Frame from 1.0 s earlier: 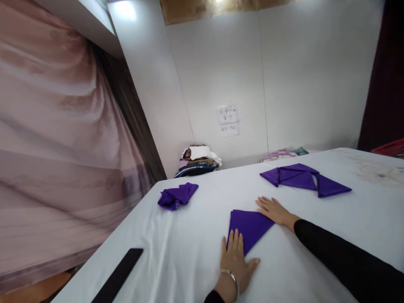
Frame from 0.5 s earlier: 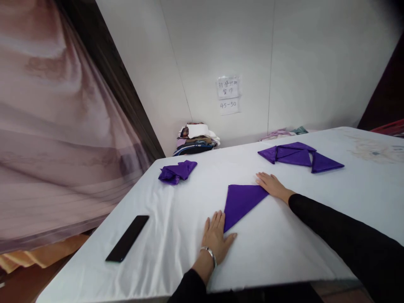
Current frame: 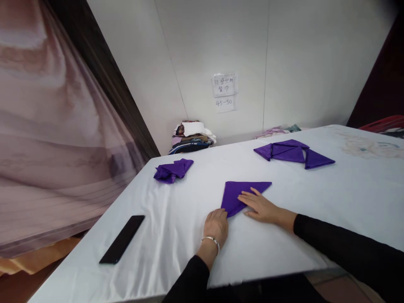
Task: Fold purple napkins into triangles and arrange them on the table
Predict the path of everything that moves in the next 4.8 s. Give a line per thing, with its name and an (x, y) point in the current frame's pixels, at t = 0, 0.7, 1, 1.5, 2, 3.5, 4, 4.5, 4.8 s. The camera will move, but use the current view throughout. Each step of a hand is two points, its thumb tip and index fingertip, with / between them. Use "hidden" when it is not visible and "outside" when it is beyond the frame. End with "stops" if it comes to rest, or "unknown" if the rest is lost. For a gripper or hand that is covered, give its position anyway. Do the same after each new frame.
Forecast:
purple triangular cloth napkin: (239, 193) (250, 214) (251, 206) (249, 207) stops
left hand: (224, 220)/(229, 214) (242, 214)/(244, 215) (236, 208)/(233, 201) (233, 207)/(231, 199) (231, 207)/(228, 199) unknown
right hand: (246, 214)/(237, 199) (259, 230)/(251, 228) (254, 193)/(254, 195) (254, 190)/(252, 179) (254, 188)/(251, 179) (252, 183)/(250, 185) (252, 183)/(251, 186) (241, 195)/(235, 187) (237, 200)/(232, 190)

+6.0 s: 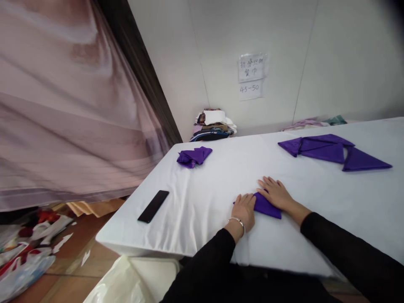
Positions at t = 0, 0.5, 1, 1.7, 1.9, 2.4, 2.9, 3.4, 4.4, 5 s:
purple triangular cloth napkin: (260, 204) (265, 207) (253, 189) (251, 189) (251, 190) (252, 189) (254, 189) (253, 191) (247, 194) (247, 192)
left hand: (254, 211)/(257, 198) (246, 206)/(251, 199) (240, 191)/(237, 190) (253, 198)/(252, 185) (252, 197)/(251, 184) (250, 196)/(245, 183) (249, 194)/(241, 181) (261, 194)/(254, 181) (254, 194)/(250, 181) (230, 192)/(228, 184)
right hand: (258, 190)/(258, 181) (273, 207)/(265, 192) (267, 191)/(268, 192) (244, 202)/(241, 183) (244, 203)/(241, 183) (262, 206)/(258, 188) (270, 208)/(265, 189) (268, 206)/(264, 189) (245, 196)/(241, 182) (258, 202)/(253, 187)

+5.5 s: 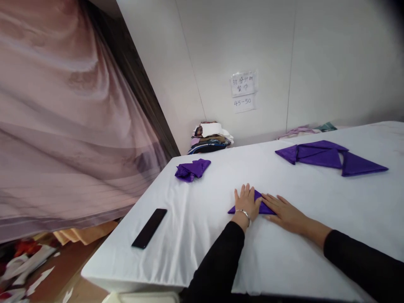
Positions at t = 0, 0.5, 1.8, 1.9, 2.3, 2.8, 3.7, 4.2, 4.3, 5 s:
right hand: (267, 217)/(260, 199) (260, 209)/(254, 191) (255, 210)/(251, 193) (258, 211)/(254, 194) (265, 213)/(261, 196) (265, 213)/(261, 196) (252, 213)/(248, 195) (270, 211)/(265, 196) (270, 208)/(266, 193) (274, 194)/(266, 194)

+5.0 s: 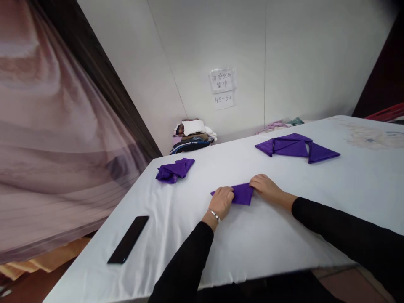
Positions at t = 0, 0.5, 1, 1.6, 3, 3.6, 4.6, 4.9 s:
purple triangular cloth napkin: (240, 194) (240, 201) (239, 200) (239, 204) (240, 201) (239, 203) stops
left hand: (228, 199)/(235, 199) (241, 201)/(237, 191) (239, 207)/(239, 194) (239, 205)/(230, 193) (236, 210)/(230, 200) (224, 204)/(223, 198) (244, 192)/(243, 187) (240, 191)/(243, 189)
right hand: (255, 187)/(248, 188) (253, 192)/(245, 190) (231, 205)/(225, 190) (240, 197)/(237, 185) (254, 178)/(253, 173) (252, 189)/(253, 190) stops

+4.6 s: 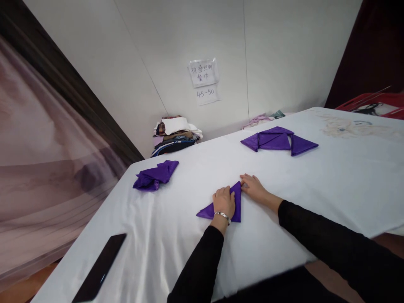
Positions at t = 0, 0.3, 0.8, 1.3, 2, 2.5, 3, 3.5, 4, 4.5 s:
left hand: (232, 192)/(230, 187) (227, 192)/(231, 189) (228, 193)/(232, 191) (227, 195)/(230, 193) (206, 215)/(205, 215) (203, 213)/(204, 218) (227, 219)/(224, 200) (218, 215)/(226, 202) stops
right hand: (242, 187)/(240, 187) (242, 187)/(239, 188) (243, 184)/(240, 184) (230, 203)/(226, 188) (232, 202)/(228, 189) (231, 202)/(227, 190) (230, 200)/(226, 189) (237, 202)/(235, 188) (238, 213)/(228, 198) (242, 220)/(231, 203)

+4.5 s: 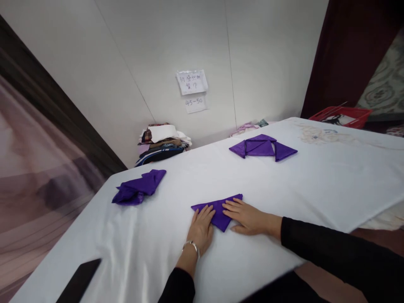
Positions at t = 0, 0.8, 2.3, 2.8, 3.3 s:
purple triangular cloth napkin: (219, 212) (217, 209) (263, 166) (259, 162) (259, 163)
left hand: (207, 226)/(216, 211) (206, 219)/(212, 208) (215, 221)/(216, 211) stops
right hand: (233, 230)/(221, 212) (233, 233)/(218, 213) (269, 169)/(269, 164) (262, 160)/(261, 160) (265, 158)/(262, 159)

